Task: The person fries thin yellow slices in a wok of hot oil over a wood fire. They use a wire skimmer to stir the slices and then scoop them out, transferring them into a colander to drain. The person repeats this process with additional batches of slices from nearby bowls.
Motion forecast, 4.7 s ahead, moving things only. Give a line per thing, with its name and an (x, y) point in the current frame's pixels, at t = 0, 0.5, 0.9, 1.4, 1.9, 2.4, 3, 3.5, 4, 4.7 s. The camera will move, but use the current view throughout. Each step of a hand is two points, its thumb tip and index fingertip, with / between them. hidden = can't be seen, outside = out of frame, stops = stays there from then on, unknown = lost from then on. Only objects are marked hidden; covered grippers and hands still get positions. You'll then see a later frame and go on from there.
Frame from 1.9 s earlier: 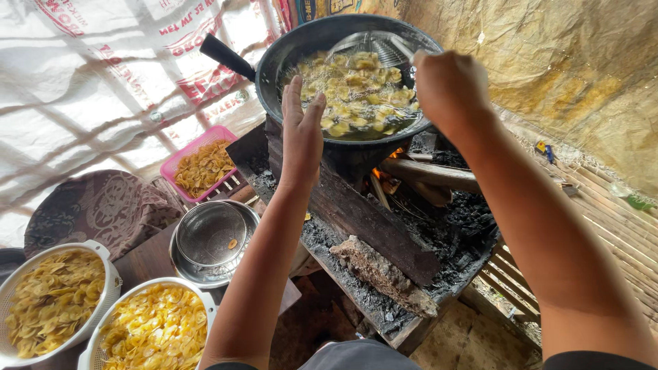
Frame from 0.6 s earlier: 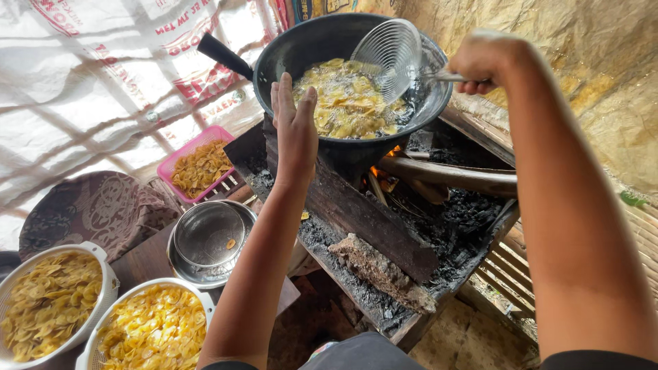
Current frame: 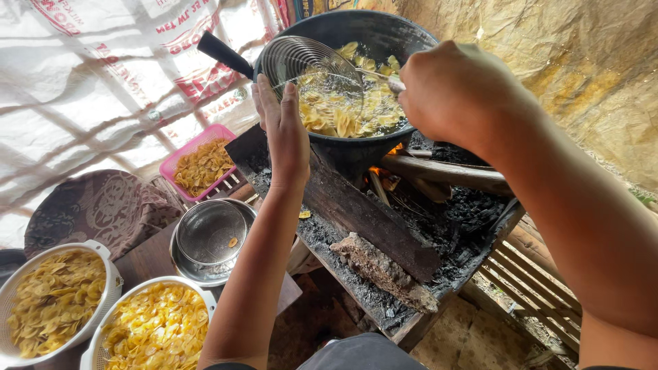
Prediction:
wire spiral skimmer: (311, 74) (307, 49) (324, 69) (389, 85) (389, 106) (360, 46) (322, 30) (369, 50) (382, 81) (361, 38)
batch of thin yellow slices: (347, 98) (335, 98) (355, 102) (357, 95) (359, 96) (353, 93) (344, 96) (356, 91) (348, 89) (362, 101)
left hand: (287, 87)/(262, 76) (284, 90)/(260, 78) (282, 89)/(259, 79) (291, 88)/(267, 76) (291, 85)/(266, 71) (294, 87)/(272, 75) (287, 90)/(265, 78) (292, 86)/(270, 72) (305, 85)/(282, 70) (292, 85)/(287, 75)
right hand: (410, 99)/(440, 116) (366, 57)/(358, 35) (419, 75)/(393, 72) (487, 88)/(468, 78) (515, 104)/(504, 88) (438, 52)/(433, 46) (368, 27)/(379, 26) (472, 45)/(440, 39) (450, 73)/(439, 61) (435, 36)/(434, 40)

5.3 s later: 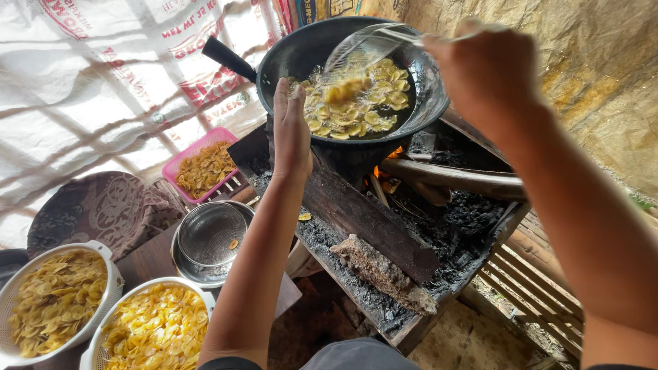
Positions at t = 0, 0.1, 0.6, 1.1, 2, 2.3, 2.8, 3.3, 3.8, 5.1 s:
wire spiral skimmer: (362, 53) (390, 53) (373, 56) (376, 50) (322, 94) (330, 67) (323, 79) (400, 98) (389, 110) (334, 40)
left hand: (298, 92)/(283, 79) (298, 89)/(285, 78) (295, 95)/(279, 78) (281, 102)/(266, 88) (271, 100)/(258, 91) (268, 102)/(254, 92) (272, 100)/(259, 89) (284, 95)/(270, 84) (281, 96)/(268, 86) (279, 102)/(267, 91)
right hand: (438, 46)/(431, 44) (471, 63)/(469, 51) (455, 72)/(457, 75) (447, 48)/(456, 54) (425, 105)/(426, 94) (408, 69)/(405, 68) (420, 74)/(392, 71) (517, 98)/(496, 85) (503, 113)/(506, 121) (382, 53)/(382, 43)

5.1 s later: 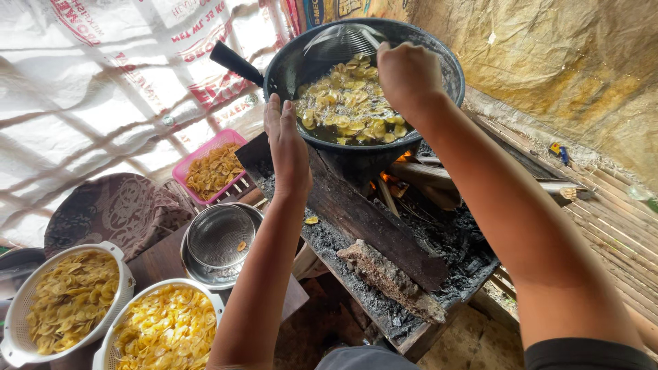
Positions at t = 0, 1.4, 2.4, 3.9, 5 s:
wire spiral skimmer: (341, 43) (363, 92) (333, 40) (387, 38) (339, 34)
left hand: (286, 106)/(275, 94) (286, 100)/(275, 88) (297, 108)/(277, 93) (336, 109)/(324, 92) (329, 90)/(329, 82)
right hand: (389, 56)/(389, 46) (428, 85)/(431, 100) (385, 40)/(390, 50) (436, 63)/(443, 70) (383, 37)/(390, 42)

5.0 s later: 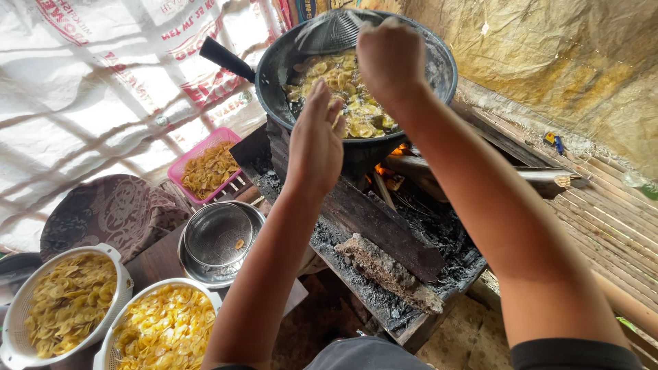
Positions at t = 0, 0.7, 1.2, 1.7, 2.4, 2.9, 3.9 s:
wire spiral skimmer: (331, 33) (389, 103) (339, 44) (360, 65) (365, 94) (348, 68) (345, 35)
batch of thin yellow slices: (344, 95) (361, 96) (342, 101) (369, 104) (356, 96) (348, 91) (350, 97)
left hand: (320, 89)/(321, 81) (402, 148)/(392, 116) (431, 144)/(403, 105) (399, 136)/(366, 106) (339, 121)/(303, 98) (340, 122)/(323, 101) (319, 102)/(299, 88)
right hand: (375, 35)/(382, 40) (477, 118)/(490, 121) (407, 43)/(410, 51) (425, 52)/(414, 47) (445, 96)/(449, 101) (414, 60)/(415, 64) (387, 50)/(393, 54)

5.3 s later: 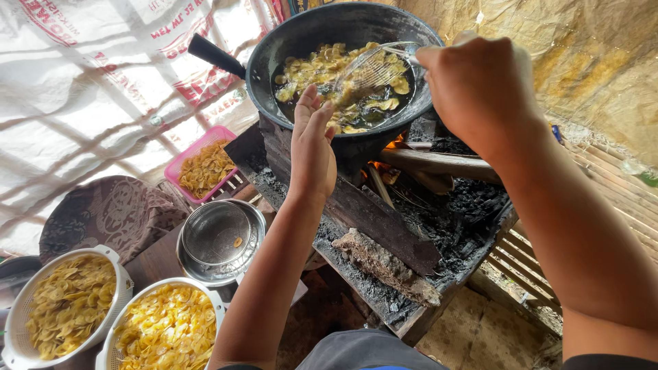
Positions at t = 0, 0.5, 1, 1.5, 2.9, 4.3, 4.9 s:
wire spiral skimmer: (370, 72) (370, 35) (343, 35) (355, 50) (374, 67) (391, 40) (379, 52)
batch of thin yellow slices: (341, 82) (345, 89) (337, 91) (346, 100) (352, 97) (337, 93) (334, 95)
left hand: (326, 107)/(312, 83) (320, 107)/(302, 85) (309, 112)/(289, 93) (294, 114)/(275, 98) (297, 109)/(277, 94) (234, 171)/(230, 161) (267, 284)/(246, 295)
right hand: (428, 61)/(425, 58) (421, 46)/(425, 52) (383, 31)/(387, 36) (471, 49)/(454, 30) (495, 65)/(476, 40) (467, 51)/(467, 61) (454, 55)/(473, 65)

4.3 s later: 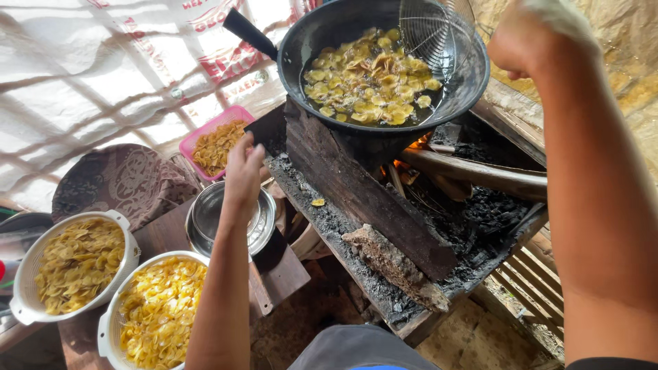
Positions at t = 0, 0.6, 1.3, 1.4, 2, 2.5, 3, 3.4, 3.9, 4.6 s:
wire spiral skimmer: (437, 29) (423, 40) (438, 29) (425, 44) (418, 68) (373, 60) (385, 52) (427, 22) (392, 19) (436, 13)
mesh strainer with dark handle: (220, 212) (229, 212) (179, 143) (183, 118) (333, 15) (341, 4) (324, 11) (327, 24) (382, 32) (363, 32)
batch of thin yellow slices: (370, 79) (368, 81) (375, 77) (366, 80) (359, 83) (356, 68) (375, 52) (425, 21) (378, 30) (352, 48)
left hand: (256, 148)/(252, 137) (271, 264)/(249, 272) (224, 244)/(213, 243) (200, 237)/(204, 234) (293, 82)/(303, 84) (310, 65)/(319, 68) (296, 72)/(305, 75) (299, 78)/(304, 85) (346, 77)/(352, 85) (320, 76)/(322, 82)
right hand: (517, 49)/(515, 59) (503, 52)/(522, 65) (528, 55)/(533, 62) (517, 48)/(524, 48) (472, 52)/(488, 60) (439, 77)/(448, 83) (483, 67)/(478, 75) (550, 27)/(562, 38) (479, 45)/(499, 44) (536, 19)/(542, 30)

